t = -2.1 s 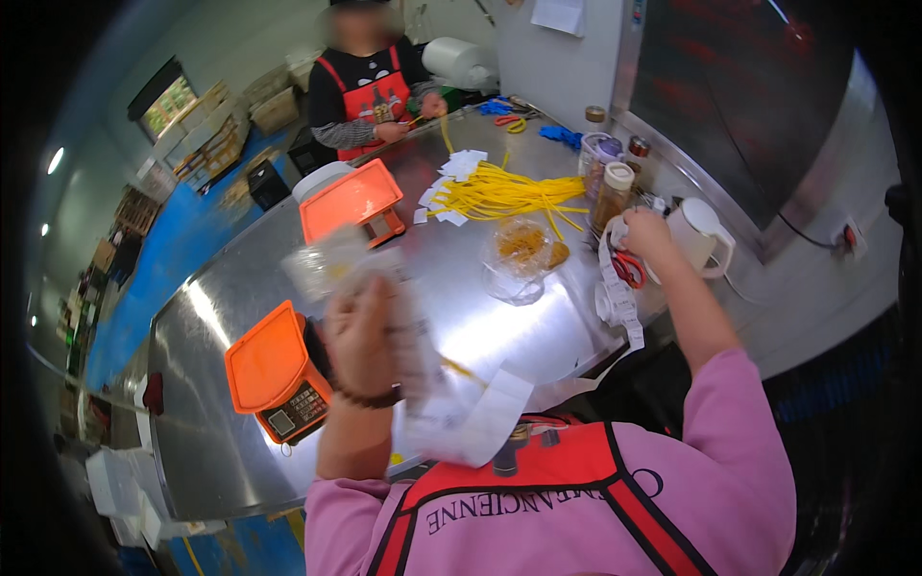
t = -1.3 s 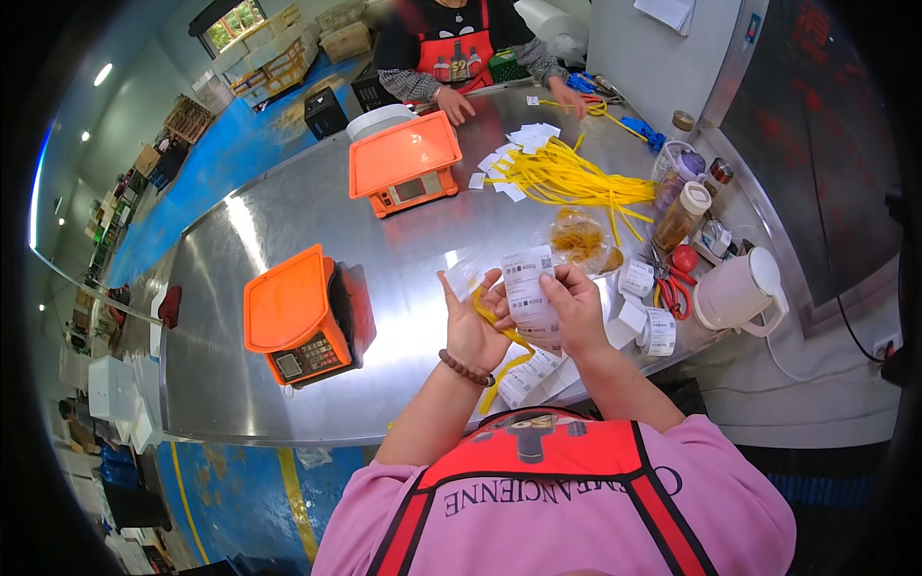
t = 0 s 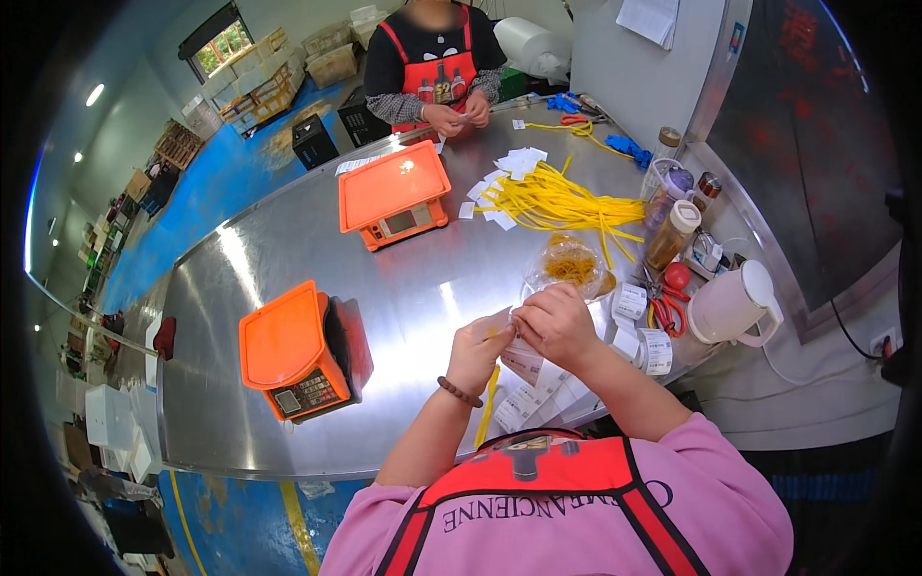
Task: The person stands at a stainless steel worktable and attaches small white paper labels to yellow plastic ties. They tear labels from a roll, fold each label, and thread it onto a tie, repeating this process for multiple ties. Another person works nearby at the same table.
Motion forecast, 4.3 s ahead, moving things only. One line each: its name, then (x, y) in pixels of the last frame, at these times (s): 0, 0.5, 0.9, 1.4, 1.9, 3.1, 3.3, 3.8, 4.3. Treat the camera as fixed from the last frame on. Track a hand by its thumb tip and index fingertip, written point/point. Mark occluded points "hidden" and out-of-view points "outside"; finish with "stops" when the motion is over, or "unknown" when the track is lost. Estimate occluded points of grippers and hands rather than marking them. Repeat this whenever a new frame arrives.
strip of white printed labels: (524, 360) (525, 354) (528, 355) (537, 371) (543, 381) (542, 389) (552, 384) (536, 363) (508, 316)
yellow tie with white tag: (493, 377) (508, 387) (507, 393) (504, 395) (498, 403) (501, 366) (470, 380) (430, 335) (430, 335)
left hand: (512, 330)/(512, 323) (503, 344)/(528, 326) (498, 349)/(523, 321) (522, 338)/(529, 329) (538, 347)/(545, 338) (500, 312)/(513, 315) (450, 291)/(459, 304) (503, 321)/(509, 305) (504, 324)/(484, 292)
right hand: (523, 320)/(526, 314) (560, 278)/(565, 274) (541, 304)/(546, 291) (542, 327)/(538, 329) (534, 318)/(527, 314) (521, 312)/(524, 276) (534, 327)/(534, 305) (540, 346)/(532, 338) (518, 314)/(512, 314)

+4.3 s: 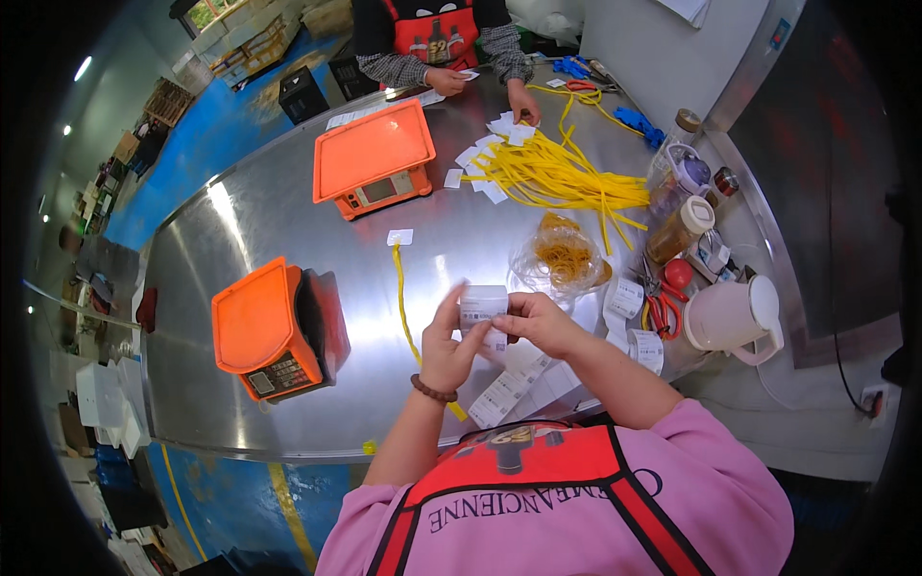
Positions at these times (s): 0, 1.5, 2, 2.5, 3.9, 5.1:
strip of white printed labels: (487, 317) (504, 372) (490, 353) (483, 327) (473, 317) (484, 402)
yellow tie with white tag: hidden (481, 289) (472, 365) (476, 366) (483, 356) (460, 389)
left hand: (482, 326)/(462, 288) (471, 321)/(468, 312) (470, 322)/(467, 318) (472, 306)/(469, 294) (454, 296)/(459, 288) (459, 394)/(475, 380)
right hand: (499, 316)/(493, 312) (495, 289)/(491, 295) (500, 296)/(491, 302) (495, 280)/(490, 280) (495, 295)/(486, 292) (437, 261)/(435, 245)

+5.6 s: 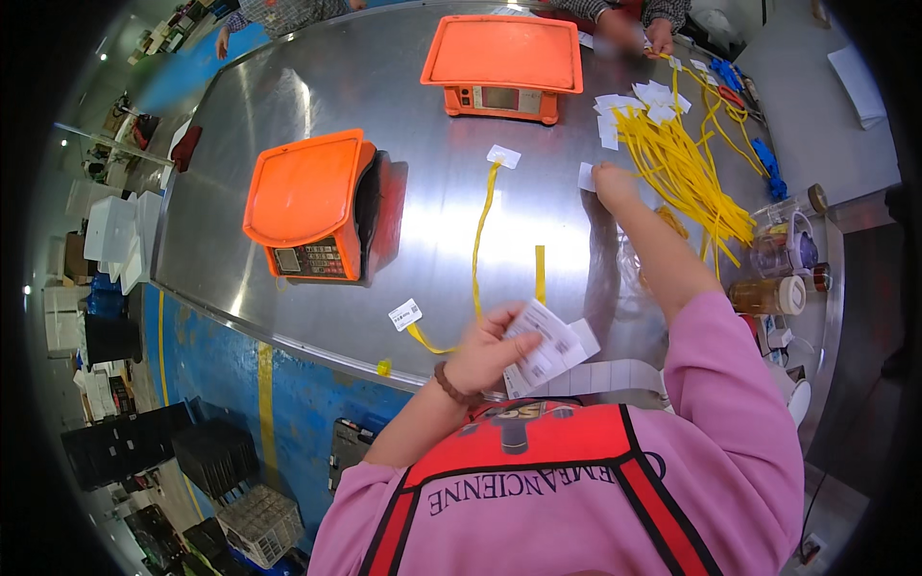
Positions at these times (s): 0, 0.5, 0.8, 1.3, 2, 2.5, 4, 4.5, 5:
strip of white printed labels: (547, 346) (543, 332) (532, 340) (539, 347) (566, 346) (549, 320) (519, 317) (557, 360) (551, 352)
yellow tie with white tag: (594, 177) (626, 201) (636, 217) (575, 273) (593, 317) (583, 302) (542, 259) (535, 270) (535, 270)
yellow tie with white tag: hidden hidden hidden hidden hidden hidden hidden (614, 156) (565, 242)
left hand: (534, 340)/(540, 325) (523, 305)/(532, 293) (513, 312)/(524, 305) (522, 306)/(534, 301) (561, 314)/(561, 307) (551, 290)/(551, 287) (510, 299)/(516, 290) (557, 361)/(566, 355) (538, 333)/(541, 333)
right hand: (600, 183)/(599, 182) (588, 232)/(585, 222) (588, 245)/(587, 240) (568, 251)/(565, 235) (585, 294)/(578, 283) (581, 304)/(572, 289) (550, 223)/(551, 209) (596, 170)/(603, 166) (569, 237)/(568, 230)

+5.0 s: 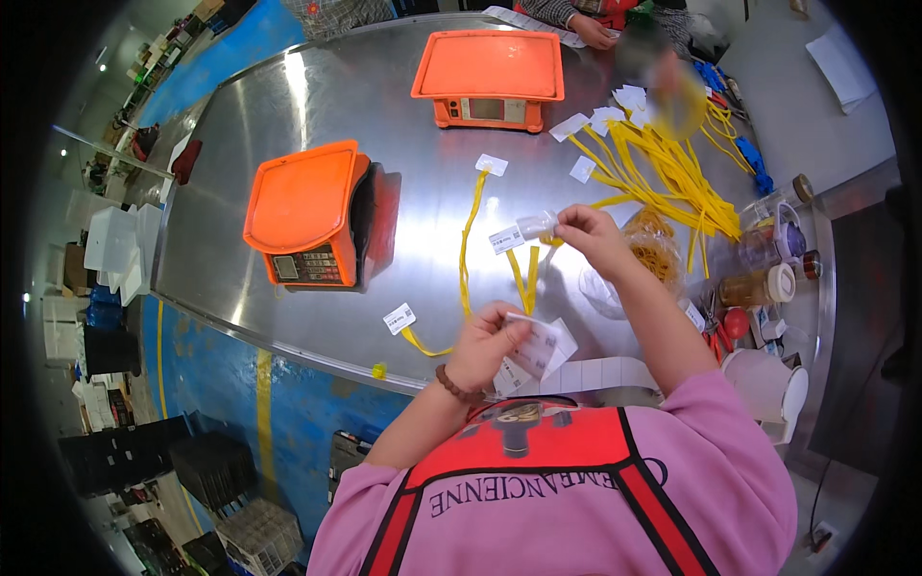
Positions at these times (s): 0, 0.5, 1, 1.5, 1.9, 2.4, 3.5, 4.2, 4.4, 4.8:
strip of white printed labels: (539, 346) (543, 335) (542, 333) (539, 322) (529, 305) (528, 301) (544, 331) (538, 300) (558, 304) (580, 342)
yellow tie with white tag: (552, 242) (544, 282) (545, 275) (548, 262) (534, 258) (512, 335) (516, 291) hidden hidden hidden
yellow tie with white tag: (622, 187) (622, 187) (622, 187) (622, 187) (622, 187) (622, 187) (621, 184) (580, 283) (602, 269) (610, 312)
left hand: (525, 326)/(529, 327) (531, 303)/(532, 299) (529, 299)/(531, 295) (528, 303)/(538, 287) (522, 277)/(529, 266) (517, 265)/(527, 257) (531, 340)/(545, 325) (527, 272)/(534, 274) (550, 278)/(555, 279) (587, 317)/(596, 311)
right hand: (555, 236)/(554, 230) (572, 292)/(559, 285) (571, 282)/(566, 275) (580, 245)/(574, 237) (562, 268)/(553, 257) (558, 273)/(547, 262) (568, 196)/(579, 180) (573, 255)/(573, 250) (592, 273)/(584, 269) (618, 301)/(614, 286)

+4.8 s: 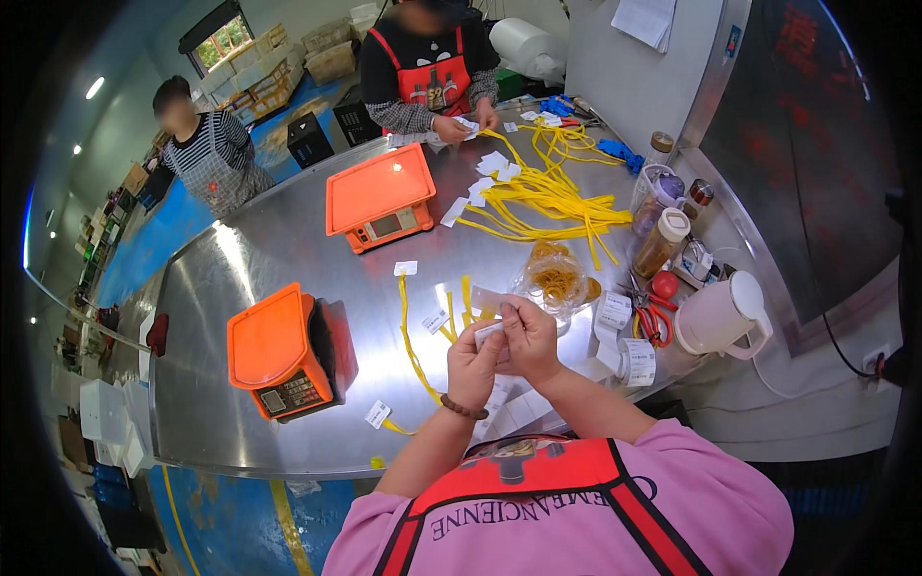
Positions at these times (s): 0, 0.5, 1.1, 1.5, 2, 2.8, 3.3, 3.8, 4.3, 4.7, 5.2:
strip of white printed labels: (498, 353) (497, 359) (479, 334) (475, 332) (475, 333) (504, 373) (468, 339) (512, 348) (482, 346) (484, 341) (484, 333)
yellow tie with white tag: (487, 310) (485, 312) (466, 380) (467, 379) (468, 381) (438, 367) stops
yellow tie with white tag: (507, 235) (507, 235) (507, 235) (507, 235) (507, 235) (491, 234) (457, 284) (472, 312) (506, 374) (512, 337) (506, 362)
left hand: (495, 332)/(501, 326) (478, 334)/(490, 333) (469, 323)/(475, 319) (462, 318)/(469, 311) (464, 320)/(471, 313) (491, 378)/(499, 365) (448, 323)/(455, 308) (501, 340)/(509, 332) (473, 330)/(478, 321) (474, 325)/(478, 320) (466, 308)/(470, 304)
right hand: (507, 307)/(503, 301) (505, 308)/(498, 302) (498, 308)/(489, 302) (495, 306)/(485, 301) (495, 309)/(486, 306) (481, 240)/(487, 227) (469, 296)/(475, 295) (502, 301)/(493, 302) (509, 315)/(507, 310) (526, 295)/(527, 290) (504, 306)/(504, 299)

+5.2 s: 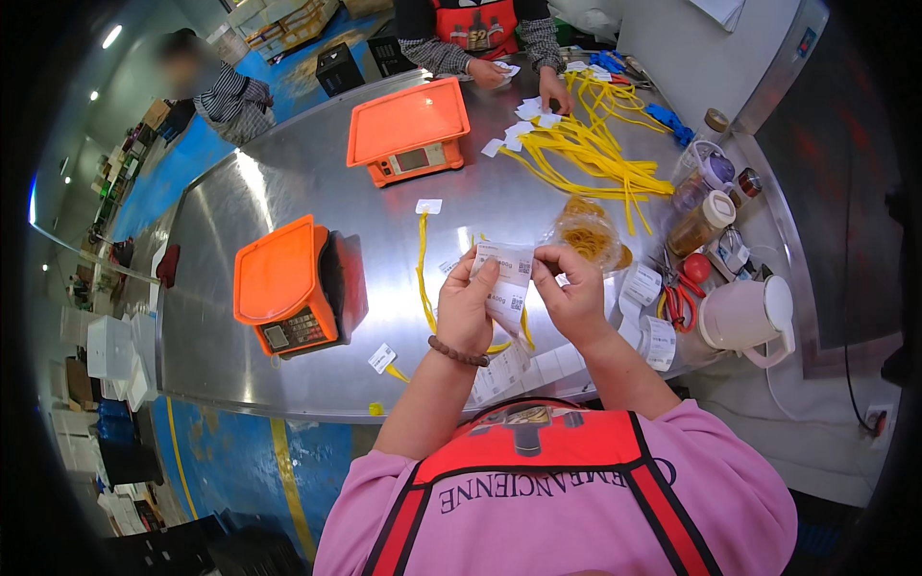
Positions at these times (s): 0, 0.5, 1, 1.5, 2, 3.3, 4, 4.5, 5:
strip of white printed labels: (507, 291) (501, 286) (502, 343) (492, 338) (470, 293) (495, 430) (487, 420) (506, 414) (526, 415)
yellow tie with white tag: (526, 324) (530, 312) (520, 263) (439, 288) (439, 288) (439, 288) hidden hidden hidden
yellow tie with white tag: (547, 179) (547, 179) (547, 179) (537, 171) (481, 259) (461, 260) (218, 575) outside outside
left hand: (491, 261)/(496, 256) (485, 260)/(488, 257) (497, 335)/(507, 327) (475, 326)/(483, 321) (448, 269)/(458, 260) (494, 413)/(505, 406) (488, 414)/(497, 396) (500, 410)/(508, 404) (521, 425)/(528, 421)
right hand: (534, 265)/(535, 257) (519, 265)/(518, 260) (532, 214)/(533, 215) (537, 180)/(547, 175) (490, 303)/(493, 298) (501, 207)/(500, 204) (168, 555)/(156, 546) unknown

